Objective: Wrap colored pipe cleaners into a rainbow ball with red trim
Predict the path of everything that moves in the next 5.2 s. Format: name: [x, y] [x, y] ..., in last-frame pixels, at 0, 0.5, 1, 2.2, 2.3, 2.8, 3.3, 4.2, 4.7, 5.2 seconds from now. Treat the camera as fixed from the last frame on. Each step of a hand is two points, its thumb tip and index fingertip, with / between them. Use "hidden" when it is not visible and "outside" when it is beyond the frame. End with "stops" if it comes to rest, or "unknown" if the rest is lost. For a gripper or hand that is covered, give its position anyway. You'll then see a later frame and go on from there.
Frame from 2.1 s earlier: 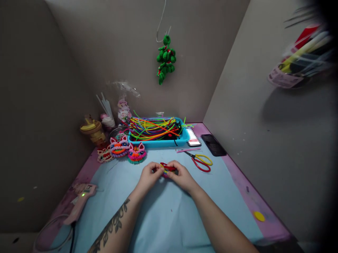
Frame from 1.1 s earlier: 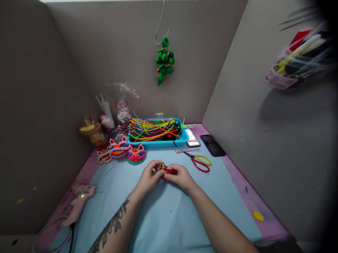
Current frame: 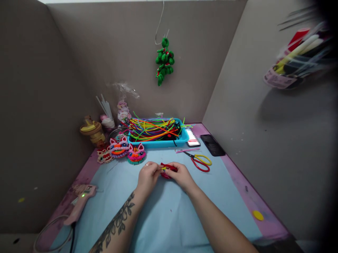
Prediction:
rainbow pipe cleaner ball: [167, 171] [167, 170] [168, 172] [167, 166] [167, 167] [167, 168] [166, 166] [166, 163] stops
left hand: [161, 170]/[161, 174] [160, 165]/[154, 168] [162, 167]/[156, 169] [165, 168]/[158, 167] [165, 169]/[158, 167] [165, 168]/[156, 166] [166, 173]/[165, 170] [160, 164]/[162, 158] [160, 165]/[162, 157] [160, 165]/[159, 156]
right hand: [164, 171]/[164, 168] [165, 171]/[166, 169] [169, 172]/[169, 170] [169, 166]/[173, 170] [170, 167]/[172, 170] [169, 167]/[173, 170] [169, 166]/[170, 168] [173, 164]/[171, 157] stops

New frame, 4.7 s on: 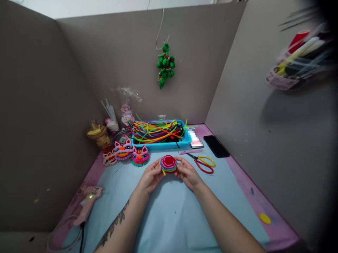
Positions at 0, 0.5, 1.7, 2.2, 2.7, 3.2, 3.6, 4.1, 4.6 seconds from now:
left hand: [164, 166]/[165, 159] [163, 167]/[162, 157] [163, 166]/[164, 160] [163, 165]/[164, 158] [163, 166]/[156, 156] [163, 166]/[158, 157] [163, 166]/[158, 159] stops
right hand: [176, 165]/[174, 159] [175, 166]/[174, 158] [173, 169]/[172, 158] [174, 168]/[174, 155] [168, 171]/[167, 170] [171, 169]/[169, 170] [170, 169]/[168, 170] [170, 169]/[169, 172] [170, 167]/[168, 166]

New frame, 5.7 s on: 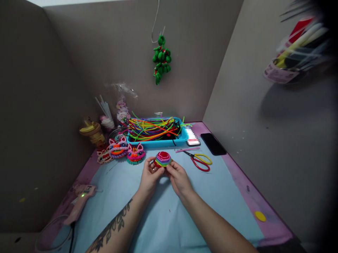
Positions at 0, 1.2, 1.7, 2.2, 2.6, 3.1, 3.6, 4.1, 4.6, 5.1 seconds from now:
rainbow pipe cleaner ball: [163, 160] [158, 166] [160, 165] stops
left hand: [163, 168]/[155, 159] [165, 176]/[160, 157] [164, 173]/[161, 157] [164, 176]/[165, 159] [164, 178]/[166, 161] [164, 177]/[164, 160] stops
right hand: [167, 165]/[165, 165] [167, 168]/[168, 161] [166, 168]/[164, 169] [168, 166]/[168, 164] [168, 165]/[169, 166] [170, 168]/[165, 166] [168, 170]/[161, 165] stops

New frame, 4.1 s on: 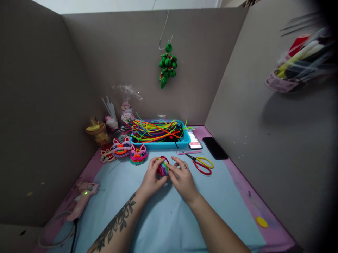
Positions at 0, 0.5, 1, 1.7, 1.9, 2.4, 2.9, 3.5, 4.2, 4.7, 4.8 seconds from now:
left hand: [165, 176]/[165, 160] [168, 176]/[167, 160] [167, 177]/[167, 161] [164, 177]/[169, 163] [165, 173]/[163, 157] [169, 178]/[170, 161] [169, 174]/[163, 158] [170, 175]/[166, 159] [167, 173]/[160, 157] [166, 170]/[165, 172] [166, 169]/[165, 173]
right hand: [171, 171]/[166, 165] [171, 172]/[166, 163] [171, 173]/[166, 166] [170, 173]/[166, 172] [172, 168]/[170, 161] [170, 167]/[172, 174] [170, 167]/[170, 170] [171, 168]/[171, 171] [169, 169]/[168, 169] [169, 172]/[168, 174] [169, 171]/[168, 174]

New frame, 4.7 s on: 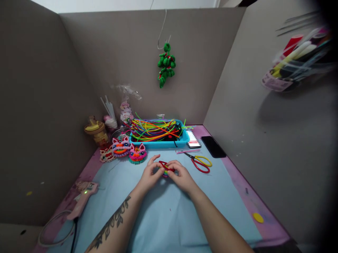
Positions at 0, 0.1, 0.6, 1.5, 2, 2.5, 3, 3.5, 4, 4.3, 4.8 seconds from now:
rainbow pipe cleaner ball: [165, 169] [165, 169] [165, 166] [166, 174] [166, 175] [167, 177] [162, 172] [165, 166] [165, 161] stops
left hand: [164, 168]/[164, 171] [164, 168]/[164, 171] [164, 167]/[163, 170] [162, 167]/[162, 168] [163, 166]/[163, 168] [164, 170]/[163, 174] [159, 163]/[158, 169] [158, 163]/[161, 158] [159, 164]/[159, 157] [161, 165]/[161, 158] [166, 170]/[163, 158]
right hand: [168, 171]/[167, 173] [168, 170]/[167, 172] [169, 169]/[168, 171] [170, 170]/[169, 172] [170, 168]/[168, 167] [167, 169]/[170, 167] [172, 164]/[169, 164] [173, 164]/[174, 166] [171, 162]/[170, 164] [172, 162]/[171, 163] [168, 166]/[167, 168]

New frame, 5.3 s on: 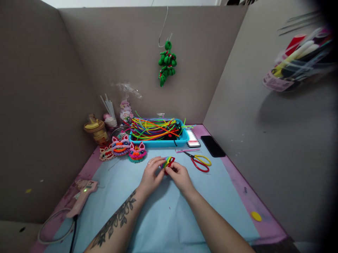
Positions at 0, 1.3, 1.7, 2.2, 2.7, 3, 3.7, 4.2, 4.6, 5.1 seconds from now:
rainbow pipe cleaner ball: [167, 163] [164, 162] [166, 162] [165, 161] [170, 183] [169, 171] [164, 163] [165, 168] [162, 164] [155, 159]
left hand: [164, 169]/[167, 161] [165, 170]/[163, 155] [163, 170]/[163, 156] [159, 163]/[157, 151] [160, 164]/[161, 157] [165, 170]/[167, 166] [156, 161]/[162, 159] [159, 170]/[164, 162] [159, 168]/[164, 159] [156, 161]/[157, 155]
right hand: [166, 167]/[169, 173] [167, 168]/[168, 171] [166, 169]/[166, 172] [171, 164]/[171, 167] [172, 163]/[172, 164] [176, 160]/[177, 161] [170, 165]/[169, 162] [172, 166]/[170, 166] [173, 162]/[169, 157] [180, 149]/[180, 147]

